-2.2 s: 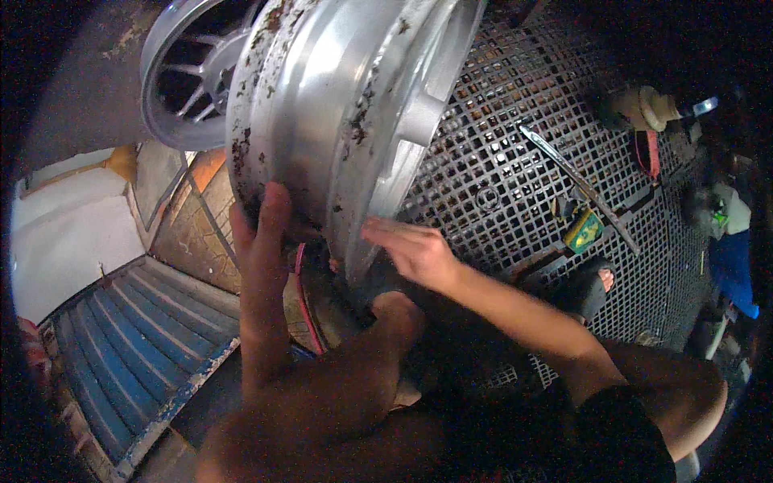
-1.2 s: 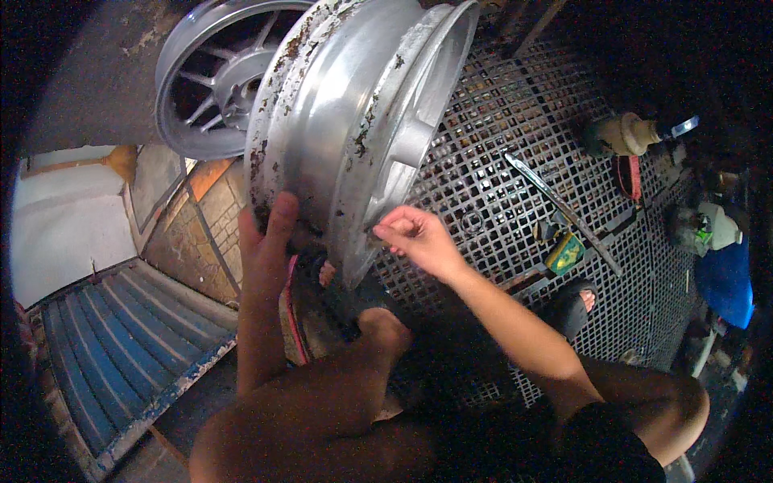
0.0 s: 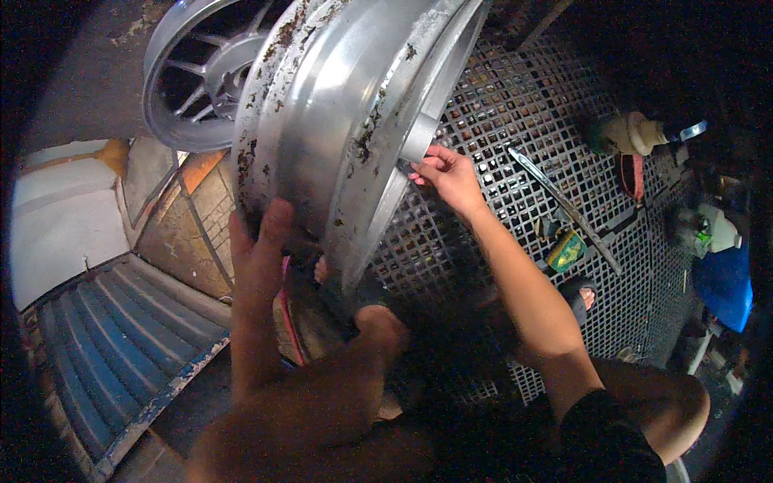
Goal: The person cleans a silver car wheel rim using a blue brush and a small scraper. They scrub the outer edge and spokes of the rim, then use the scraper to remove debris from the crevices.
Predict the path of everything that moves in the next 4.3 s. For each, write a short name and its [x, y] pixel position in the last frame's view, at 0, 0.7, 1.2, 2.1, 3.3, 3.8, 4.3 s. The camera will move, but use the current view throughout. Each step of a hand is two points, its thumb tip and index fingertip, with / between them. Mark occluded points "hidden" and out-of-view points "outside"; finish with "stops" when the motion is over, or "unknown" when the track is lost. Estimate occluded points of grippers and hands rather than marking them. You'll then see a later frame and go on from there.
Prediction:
silver wheel rim with dirty edges: [350, 127] [347, 126] [343, 128] [358, 122] [342, 130] [343, 127] [339, 113]
small folded piece of sandpaper: [408, 167] hidden hidden hidden [359, 271] [387, 216] [432, 182]
left hand: [278, 206]/[274, 190] [277, 190]/[274, 181] [264, 200]/[262, 190] [337, 255]/[319, 230] [317, 247]/[316, 244] [310, 248]/[287, 235] [313, 243]/[310, 228]
right hand: [415, 162]/[414, 155] [410, 185]/[398, 171] [382, 242]/[366, 235] [423, 203]/[403, 184] [385, 284]/[365, 271] [406, 237]/[396, 220] [437, 186]/[440, 182]

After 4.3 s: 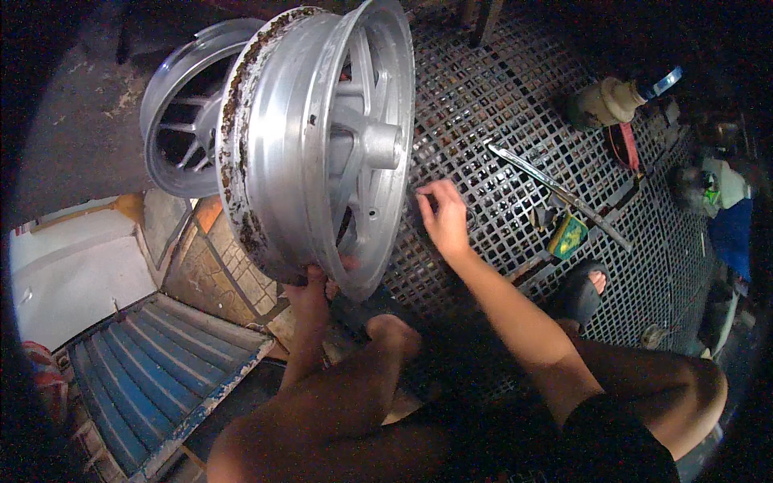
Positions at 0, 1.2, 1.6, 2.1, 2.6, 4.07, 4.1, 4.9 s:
silver wheel rim with dirty edges: [319, 145] [315, 143] [312, 134] [317, 139] [313, 151] [320, 146] [318, 148] [315, 168]
small folded piece of sandpaper: [418, 192] [383, 266] [392, 265] [414, 227] [372, 271] [385, 262] [373, 270] [409, 209]
left hand: [314, 265]/[313, 253] [325, 263]/[329, 261] [313, 245]/[319, 234] [343, 255]/[335, 243] [346, 273]/[342, 254] [321, 256]/[308, 240] [319, 255]/[305, 239] [351, 290]/[343, 277]
right hand: [424, 195]/[425, 191] [402, 275]/[392, 268] [397, 281]/[393, 273] [419, 237]/[420, 228] [399, 285]/[382, 270] [397, 286]/[384, 272] [394, 289]/[382, 275] [423, 220]/[414, 209]

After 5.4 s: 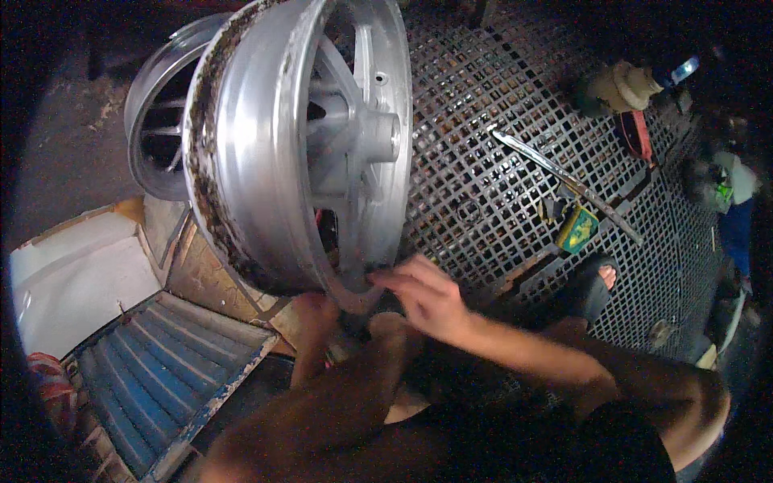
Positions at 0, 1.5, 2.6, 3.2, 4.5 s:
silver wheel rim with dirty edges: [302, 145] [308, 152] [305, 162] [314, 204] [306, 155]
small folded piece of sandpaper: [371, 278] [388, 186] [370, 262] [372, 251] [355, 290]
left hand: [340, 284]/[335, 271] [346, 296]/[337, 278] [350, 301]/[337, 281] [264, 326]/[260, 302] [254, 279]/[272, 254]
right hand: [403, 285]/[381, 276] [404, 197]/[393, 189] [400, 261]/[371, 252] [391, 265]/[377, 256] [388, 296]/[367, 284]

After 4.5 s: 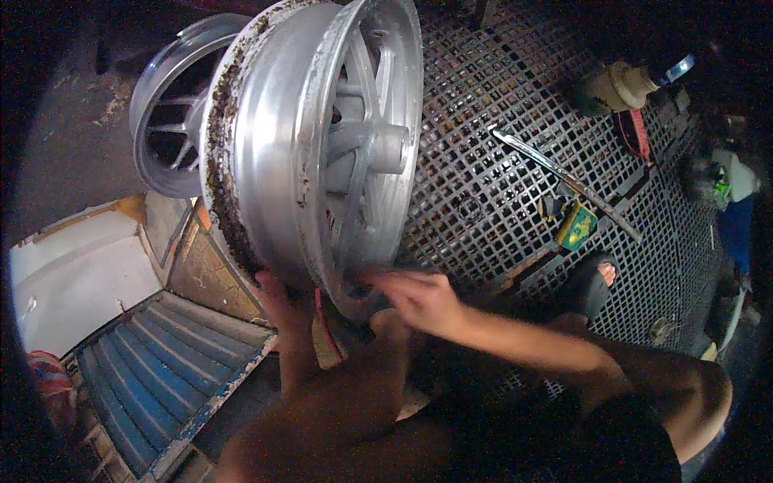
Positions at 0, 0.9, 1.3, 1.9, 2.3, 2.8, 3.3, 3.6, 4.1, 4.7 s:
silver wheel rim with dirty edges: [312, 155] [321, 161] [333, 165] [342, 164] [341, 165] [342, 166] [345, 161] [347, 161] [339, 164] [333, 167]
small folded piece of sandpaper: [360, 286] [386, 202] [409, 196] [415, 213] [407, 222] [412, 225] [418, 228] [422, 218] [425, 185] [406, 203]
left hand: [259, 276]/[276, 252] [313, 294]/[310, 276] [319, 297]/[310, 276] [328, 293]/[303, 270] [332, 291]/[301, 269] [327, 297]/[301, 262] [330, 296]/[305, 276] [339, 302]/[314, 270] [329, 294]/[298, 268] [334, 293]/[301, 272]
right hand: [392, 292]/[372, 280] [409, 221]/[391, 205] [417, 192]/[410, 186] [416, 205]/[410, 204] [397, 228]/[389, 220] [406, 254]/[391, 222] [424, 230]/[414, 214] [415, 216]/[417, 219] [418, 187]/[421, 175] [410, 227]/[390, 216]

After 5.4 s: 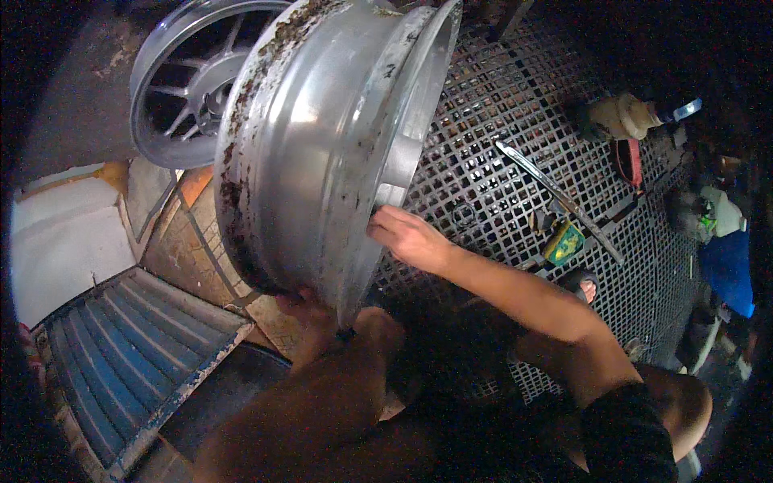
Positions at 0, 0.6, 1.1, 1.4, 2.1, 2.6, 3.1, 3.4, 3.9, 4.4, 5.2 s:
silver wheel rim with dirty edges: hidden hidden [340, 134] [333, 137] [341, 135] [356, 121] [320, 151] [317, 149] [328, 134] [326, 136] [333, 135]
small folded piece of sandpaper: [376, 217] [423, 194] hidden hidden hidden [386, 238] [386, 251] [374, 264] [400, 172] [403, 178] [409, 186]
right hand: [388, 241]/[370, 231] [432, 197]/[431, 191] [408, 207]/[395, 191] [394, 237]/[374, 224] [401, 264]/[384, 260] [403, 253]/[388, 247] [410, 261]/[393, 256] [399, 280]/[378, 273] [428, 192]/[409, 174] [399, 221]/[377, 211] [416, 197]/[413, 195]

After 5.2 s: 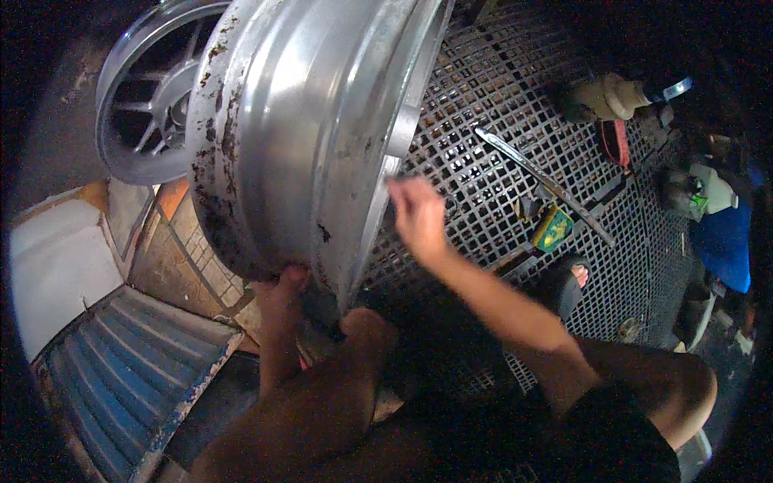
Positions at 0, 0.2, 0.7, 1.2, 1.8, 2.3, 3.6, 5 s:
silver wheel rim with dirty edges: [309, 133] [311, 128] [311, 123] [305, 107] [319, 95] [298, 130] [308, 120] [431, 125]
small folded piece of sandpaper: [391, 181] [377, 214] [368, 241] [371, 257] [404, 228] [357, 244] [370, 188] [523, 204]
left hand: [297, 269]/[289, 251] [300, 261]/[287, 241] [295, 246]/[278, 231] [302, 236]/[283, 220] [296, 233]/[281, 212] [306, 256]/[300, 232] [304, 259]/[304, 243] [430, 152]/[398, 125]
right hand: [399, 192]/[396, 190] [387, 228]/[385, 222] [384, 260]/[378, 252] [388, 271]/[382, 264] [414, 239]/[410, 228] [370, 259]/[363, 250] [388, 199]/[378, 185] [518, 215]/[526, 199]

